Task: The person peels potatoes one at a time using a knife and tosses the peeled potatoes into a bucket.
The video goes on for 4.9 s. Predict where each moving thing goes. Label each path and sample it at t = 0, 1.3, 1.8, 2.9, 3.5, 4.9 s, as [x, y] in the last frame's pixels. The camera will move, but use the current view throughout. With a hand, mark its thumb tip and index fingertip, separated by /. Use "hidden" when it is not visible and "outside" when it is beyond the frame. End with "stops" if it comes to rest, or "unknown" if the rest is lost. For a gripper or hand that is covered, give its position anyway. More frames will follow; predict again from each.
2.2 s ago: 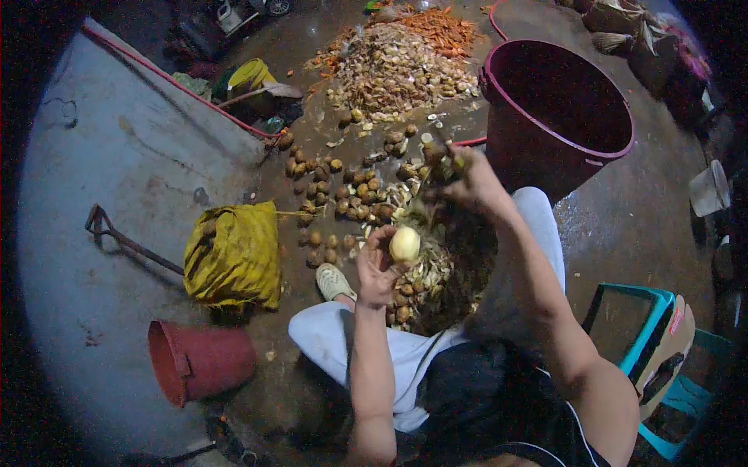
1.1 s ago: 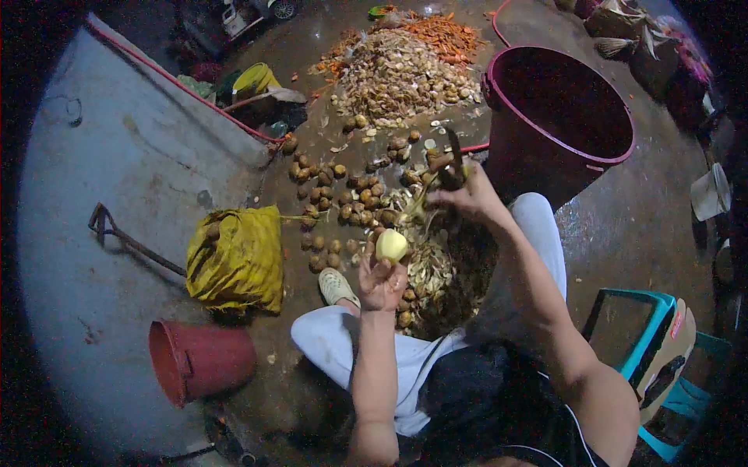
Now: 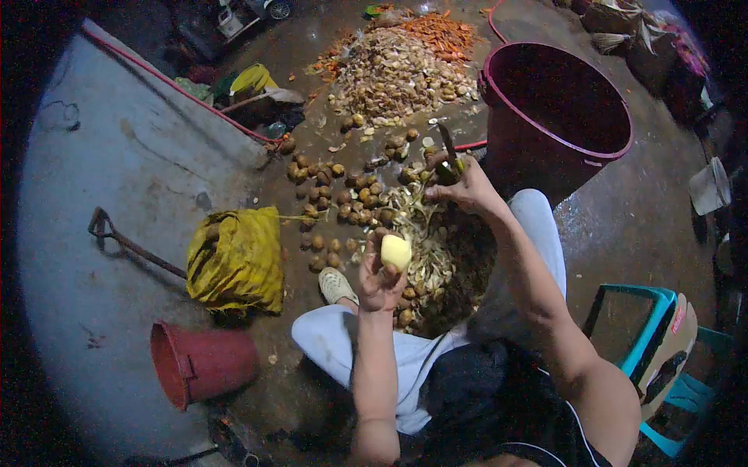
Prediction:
pale peeled potato: [395, 252] [389, 246] [386, 241] [381, 239] [381, 238] [393, 254]
green-handled peeling knife: [450, 153] [440, 171] [445, 165] [462, 151] [442, 166] [449, 154]
left hand: [392, 272]/[382, 234] [386, 265]/[378, 233] [380, 266]/[375, 228] [372, 258]/[364, 227] [388, 255]/[371, 224] [386, 275]/[381, 237]
right hand: [426, 194]/[432, 166] [417, 218]/[420, 183] [415, 210]/[420, 175] [431, 189]/[437, 161] [416, 208]/[420, 179] [420, 188]/[427, 163]

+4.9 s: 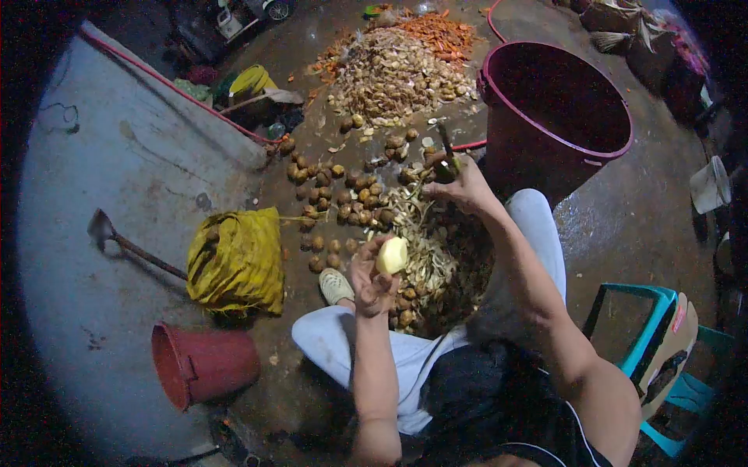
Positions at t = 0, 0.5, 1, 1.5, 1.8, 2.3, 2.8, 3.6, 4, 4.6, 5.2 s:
pale peeled potato: [393, 255] [385, 244] [376, 247] [386, 246] [384, 246] [428, 244] [543, 58] hidden hidden hidden hidden
green-handled peeling knife: [449, 154] [442, 169] [446, 163] [452, 154] [455, 155] [535, 141] [577, 148] [501, 156] [470, 148] [469, 148] [439, 181]
large oval potato: hidden hidden hidden hidden hidden hidden hidden hidden hidden [363, 199] [380, 192]
left hand: [385, 276]/[381, 238] [374, 266]/[377, 233] [370, 261]/[363, 233] [386, 262]/[379, 233] [369, 262]/[378, 231] [427, 241]/[429, 239] [461, 91]/[479, 92] [384, 260]/[382, 258] [370, 244]/[368, 245] [369, 202]/[365, 191] [382, 196]/[373, 189]
right hand: [419, 188]/[426, 164] [419, 203]/[421, 171] [423, 200]/[429, 174] [422, 190]/[430, 166] [433, 179]/[434, 157] [500, 151]/[505, 132] [555, 149]/[560, 134] [481, 166]/[489, 149] [460, 160]/[463, 141] [459, 168]/[467, 151] [454, 184]/[441, 174]

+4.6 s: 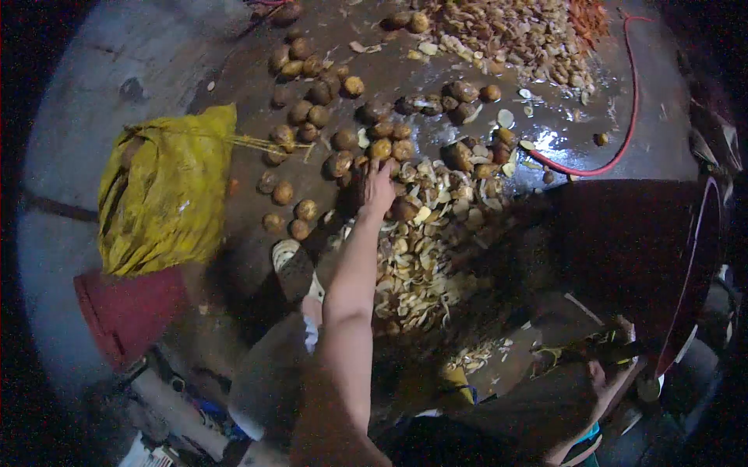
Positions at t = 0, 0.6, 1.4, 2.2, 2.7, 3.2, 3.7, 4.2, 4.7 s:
green-handled peeling knife: [617, 353] [556, 365] [496, 398] [465, 453] [493, 402] outside outside outside outside
large oval potato: [381, 170] [439, 244] outside outside outside outside outside outside outside
left hand: [389, 179]/[390, 157] [441, 260]/[427, 225] outside outside/[430, 465] outside/[430, 462] outside outside outside outside
right hand: [586, 363]/[610, 337] [565, 378]/[565, 358] [488, 410]/[497, 398] [481, 451]/[485, 445] [499, 411]/[506, 394] outside outside outside outside

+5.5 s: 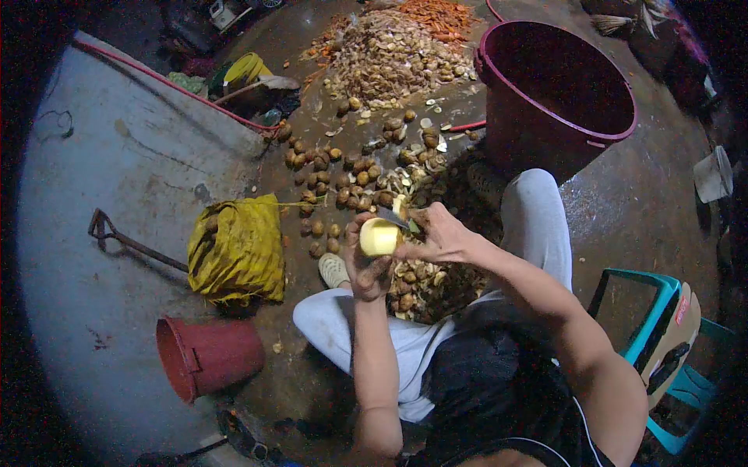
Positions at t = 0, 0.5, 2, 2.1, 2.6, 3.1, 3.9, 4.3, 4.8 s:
green-handled peeling knife: [403, 222] [403, 228] [404, 224] [400, 230] [403, 219] [400, 241] [403, 235] [397, 253] [402, 228]
large oval potato: [380, 237] [389, 246] [392, 247] [391, 243] [390, 242] [388, 243] [391, 258] [380, 244] [389, 253]
left hand: [389, 257]/[368, 216] [393, 271]/[376, 223] [392, 274]/[383, 224] [392, 269]/[380, 222] [391, 268]/[383, 221] [394, 271]/[380, 224] [389, 285]/[373, 230] [391, 266]/[360, 224] [388, 278]/[372, 224]
right hand: [395, 258]/[410, 232] [401, 277]/[423, 239] [403, 275]/[417, 234] [402, 272]/[419, 234] [401, 271]/[417, 230] [398, 274]/[419, 241] [404, 288]/[422, 245] [398, 266]/[419, 243] [404, 282]/[419, 238]

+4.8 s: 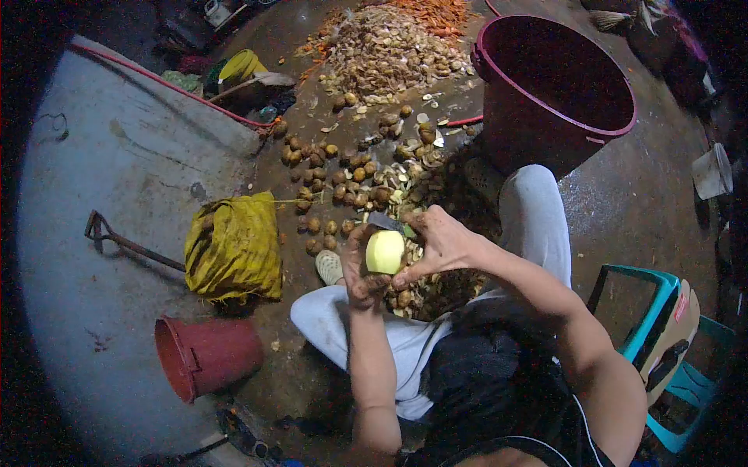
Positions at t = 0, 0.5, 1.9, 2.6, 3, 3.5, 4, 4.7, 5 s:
green-handled peeling knife: [397, 226] [396, 243] [402, 222] [401, 228] [405, 200] hidden hidden [347, 217] [375, 207]
large oval potato: [385, 252] [379, 239] [383, 239] [375, 232] [365, 226] [393, 220] [397, 218] [462, 109] hidden
left hand: [384, 278]/[367, 223] [389, 271]/[366, 224] [371, 259]/[364, 227] [361, 254]/[358, 220] [345, 232]/[363, 215] [387, 239]/[376, 226] [385, 234]/[376, 225] [308, 249]/[307, 244] [346, 237]/[346, 236]
right hand: [400, 282]/[415, 236] [397, 271]/[421, 239] [394, 247]/[416, 227] [391, 242]/[413, 230] [407, 196]/[428, 223] [392, 233]/[396, 218] [403, 222]/[401, 212] [445, 110]/[449, 105] [404, 223]/[399, 220]

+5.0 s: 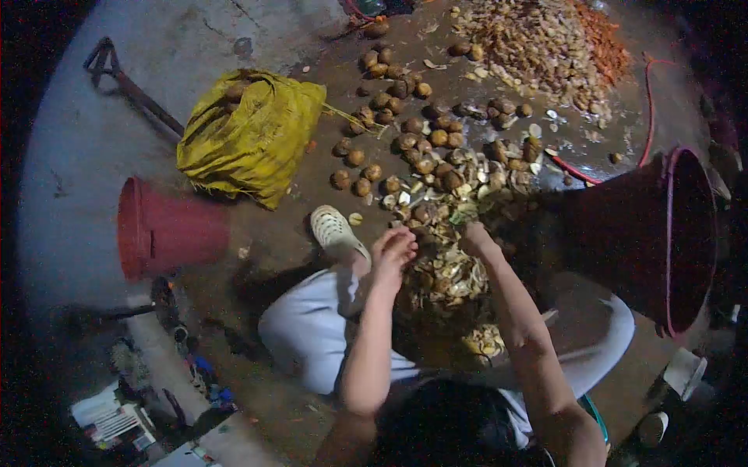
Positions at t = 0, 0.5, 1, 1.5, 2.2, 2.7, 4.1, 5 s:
green-handled peeling knife: [458, 218] [452, 200] [459, 197] [540, 226] [571, 341] [551, 377] [650, 414] [648, 456]
round brown potato: [373, 173] [373, 173] [383, 161] [417, 155] [503, 312] [479, 293] [502, 325] [505, 357]
left hand: [406, 234]/[405, 228] [366, 176]/[361, 169] [389, 164]/[385, 156] [400, 166]/[409, 130] [490, 330]/[496, 279] [471, 315]/[471, 252] [489, 352]/[503, 286] [487, 379]/[513, 316]
right hand: [461, 235]/[458, 227] [457, 225]/[457, 219] [459, 224]/[467, 220] [503, 209]/[511, 194] [528, 265]/[528, 267] [515, 291]/[519, 266] [548, 283]/[573, 244] [570, 274]/[594, 242]

